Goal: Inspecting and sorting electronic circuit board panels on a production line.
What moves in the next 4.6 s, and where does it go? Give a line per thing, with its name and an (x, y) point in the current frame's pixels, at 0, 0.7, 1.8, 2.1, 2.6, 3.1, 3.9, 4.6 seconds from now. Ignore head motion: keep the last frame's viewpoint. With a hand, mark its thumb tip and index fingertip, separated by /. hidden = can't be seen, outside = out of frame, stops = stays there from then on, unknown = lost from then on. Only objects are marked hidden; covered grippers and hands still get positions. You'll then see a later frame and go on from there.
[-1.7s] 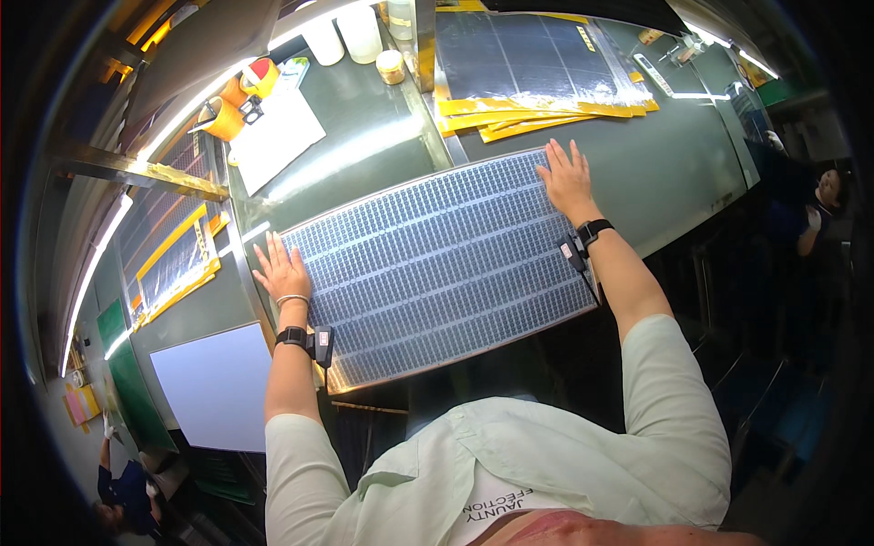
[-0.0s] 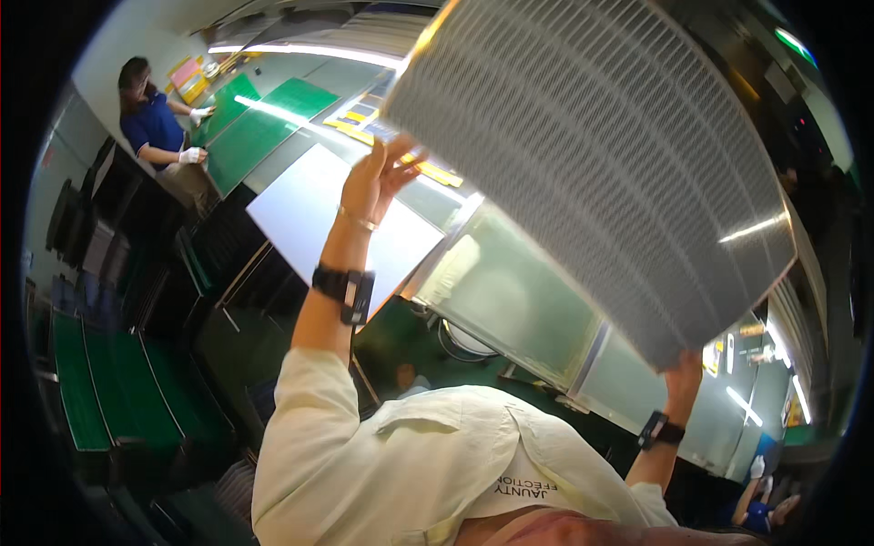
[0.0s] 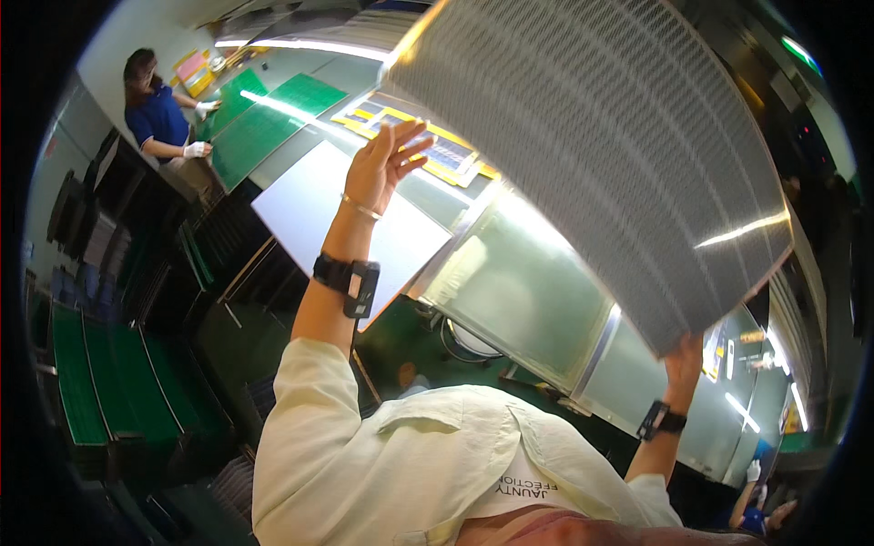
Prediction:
plain lavender panel: (341, 225) (349, 227) (261, 398) (278, 399) (273, 411) (272, 416) (308, 412) hidden
left hand: (379, 136)/(411, 134) (338, 276)/(350, 278) (428, 487)/(435, 486) (435, 488)/(443, 484) (427, 482)/(437, 478) (425, 481)/(433, 478) (354, 478)/(363, 481) (377, 341)/(377, 342)
right hand: (688, 339)/(694, 313) (437, 117)/(433, 120) (302, 377)/(294, 374) (323, 386)/(314, 384) (317, 393)/(306, 394) (316, 398)/(306, 397) (442, 373)/(449, 375) (747, 282)/(736, 280)

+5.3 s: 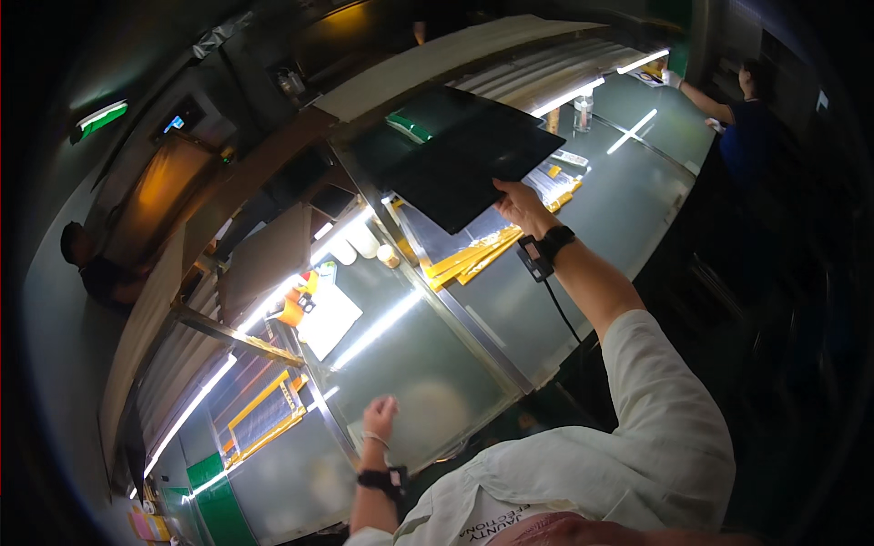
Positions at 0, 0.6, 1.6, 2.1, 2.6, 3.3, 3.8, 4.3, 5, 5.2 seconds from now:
blue striped circuit panel: (471, 157) (609, 202) (516, 212) (498, 226) (467, 177) stops
stack of blue patterned circuit panels: hidden (444, 141) (444, 141) (444, 141) (439, 141) (461, 153) (549, 232) (555, 272) stops
blue circuit panel: hidden hidden hidden hidden hidden hidden (512, 229) (523, 270) (497, 252) (497, 252)
left hand: (391, 401)/(394, 402) (391, 234)/(407, 237) (474, 269)/(464, 246) (478, 266)/(464, 249) (438, 257)/(437, 254) (381, 206)/(405, 212) (493, 270)/(497, 261) (502, 298)/(508, 298) (529, 353)/(531, 324) (523, 379)/(514, 346)
right hand: (496, 176)/(497, 172) (674, 273)/(665, 261) (558, 150)/(558, 146) (526, 211)/(527, 192) (467, 148)/(460, 148) (499, 177)/(497, 171) (606, 285)/(602, 280) (612, 309)/(607, 308) (612, 470)/(607, 473) (603, 504)/(599, 507)

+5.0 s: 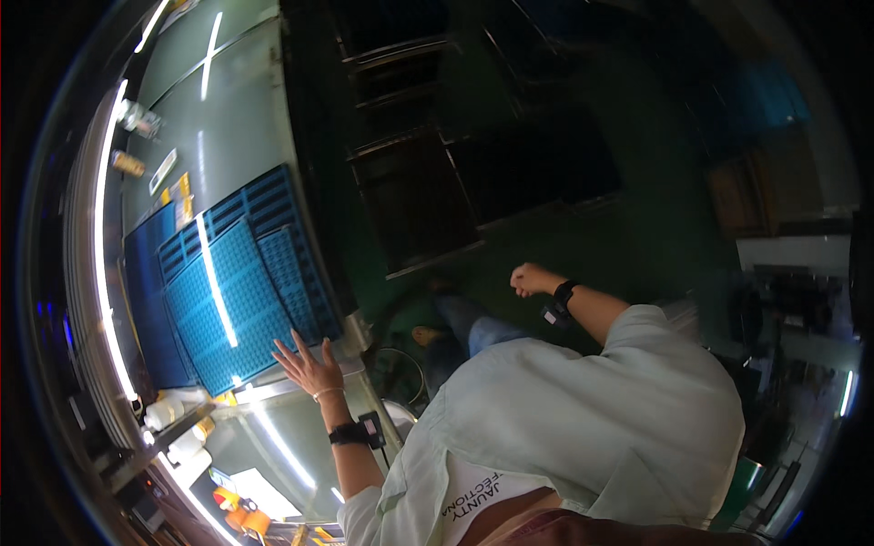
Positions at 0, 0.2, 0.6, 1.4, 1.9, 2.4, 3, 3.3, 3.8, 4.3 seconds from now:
blue circuit panel: (225, 303) (225, 303) (225, 303) (225, 303) (225, 303) (225, 303) (259, 317) (268, 324) (286, 351) (268, 435)
plain blue panel: hidden hidden hidden (531, 116) (314, 295) (349, 438) (359, 436) (358, 453) stops
transparent film with black circuit pattern: hidden hidden hidden hidden hidden hidden (258, 319) (273, 313) (224, 387) (331, 497)
left hand: (326, 342)/(292, 331) (355, 352)/(314, 350) (363, 375)/(312, 370) (368, 361)/(317, 361) (346, 417)/(347, 385) (384, 505)/(384, 495) (396, 503)/(394, 511) (334, 399)/(305, 405) (333, 325)/(287, 342) (343, 507)/(327, 475)
right hand: (513, 282)/(513, 287) (547, 293)/(549, 298) (501, 196)/(502, 194) (567, 123)/(574, 134) (407, 317)/(399, 320) (343, 353)/(304, 339) (357, 346)/(317, 330) (373, 333)/(340, 325) (238, 341)/(241, 345) (318, 444)/(309, 452)

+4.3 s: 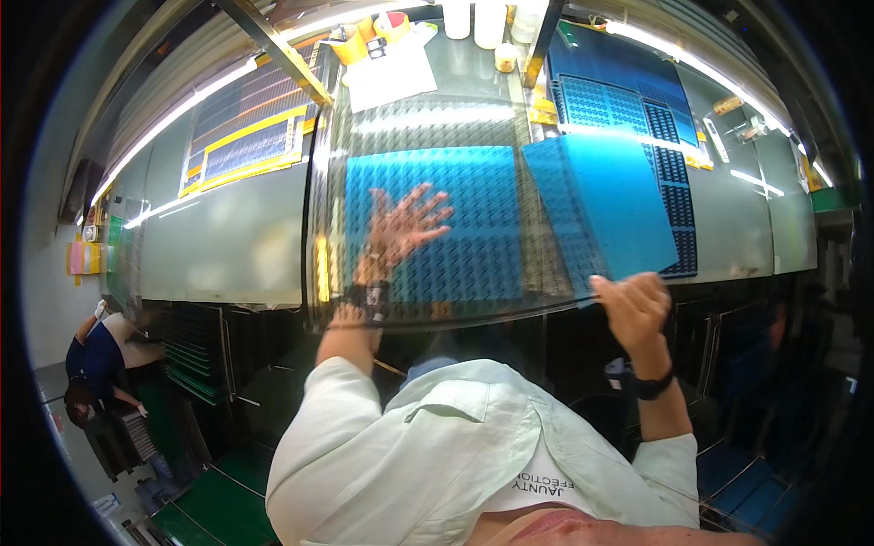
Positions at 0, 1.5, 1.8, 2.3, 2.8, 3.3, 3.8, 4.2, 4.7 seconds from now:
plain blue panel: (432, 225) (432, 225) (432, 225) (435, 225) (464, 209) (454, 186) (416, 233) stops
transparent film with black circuit pattern: (451, 212) (429, 231) (426, 233) (362, 237) (317, 242) (242, 263) (352, 253) (412, 252) (418, 233)
left hand: (387, 192)/(435, 191) (351, 182)/(354, 184) (355, 195)/(356, 198) (285, 210)/(289, 212) (235, 225)/(243, 222) (146, 289)/(149, 283) (232, 222)/(239, 220) (334, 220)/(337, 222) (331, 207)/(335, 208)
right hand: (601, 292)/(600, 279) (525, 288)/(530, 294) (524, 296)/(530, 302) (505, 295)/(499, 300) (513, 255)/(517, 251) (524, 156)/(527, 148) (464, 186)/(465, 162) (499, 316)/(491, 322) (516, 289)/(521, 294)

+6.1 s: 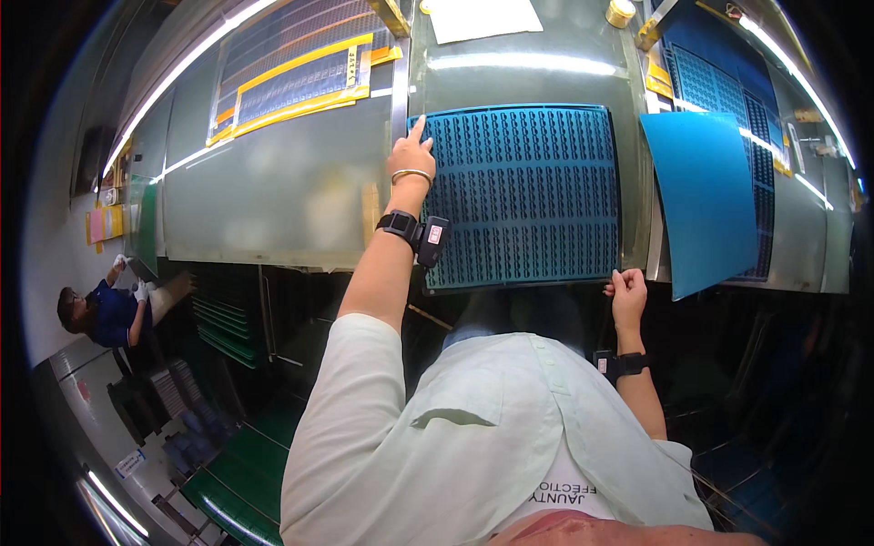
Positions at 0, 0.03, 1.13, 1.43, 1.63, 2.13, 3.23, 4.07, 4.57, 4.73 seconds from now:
blue circuit panel: (703, 198) (703, 198) (703, 198) (703, 198) (703, 198) (703, 198) (703, 198) (705, 222) (765, 243) (732, 223)
plain blue panel: (519, 195) (519, 195) (519, 195) (519, 195) (519, 195) (519, 195) (505, 188) (537, 176) (544, 181) (544, 181)
transparent film with black circuit pattern: hidden hidden hidden hidden hidden hidden hidden hidden (766, 245) (730, 222)
left hand: (428, 143)/(419, 116) (428, 143)/(422, 117) (428, 137)/(420, 116) (429, 134)/(420, 114) (430, 135)/(422, 112) (431, 135)/(414, 112) (214, 283)/(243, 262) (507, 211)/(484, 167) (718, 185)/(734, 209) (695, 203)/(702, 214)
right hand: (616, 272)/(619, 279) (616, 272)/(619, 279) (613, 273)/(616, 279) (610, 272)/(615, 279) (613, 261)/(625, 242) (587, 133)/(602, 107) (655, 234)/(655, 219) (692, 295)/(686, 288) (760, 326)/(773, 307) (700, 307)/(720, 277)

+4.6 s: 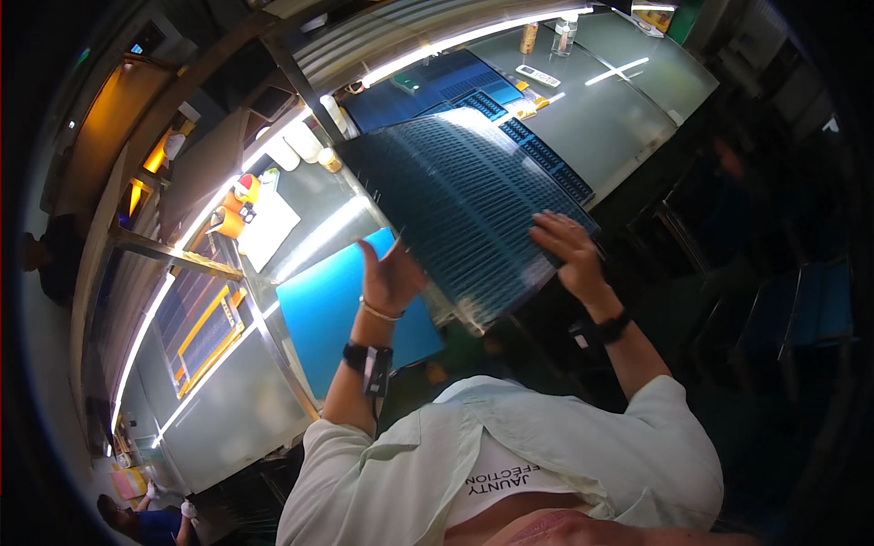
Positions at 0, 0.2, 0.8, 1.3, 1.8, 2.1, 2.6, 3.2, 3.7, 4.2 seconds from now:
blue circuit panel: (467, 212) (466, 220) (467, 243) (472, 217) stops
transparent film with black circuit pattern: (467, 212) (466, 220) (444, 199) (318, 293) (352, 347) (350, 327) (351, 318) stops
left hand: (373, 239)/(420, 226) (433, 240)/(451, 237) (444, 246)/(457, 257) (337, 308)/(368, 288) (292, 354)/(297, 352) (282, 327)/(289, 324) (284, 310)/(290, 308) (291, 298)/(285, 297) (293, 297)/(285, 284) (296, 294)/(281, 284)
right hand: (558, 249)/(541, 229) (503, 294)/(492, 261) (511, 197)/(511, 200) (439, 323)/(436, 312) (444, 371)/(447, 376) (448, 347)/(452, 350) (445, 341)/(451, 344) (449, 343)/(455, 345) (451, 343)/(458, 346) (409, 299)/(403, 271)

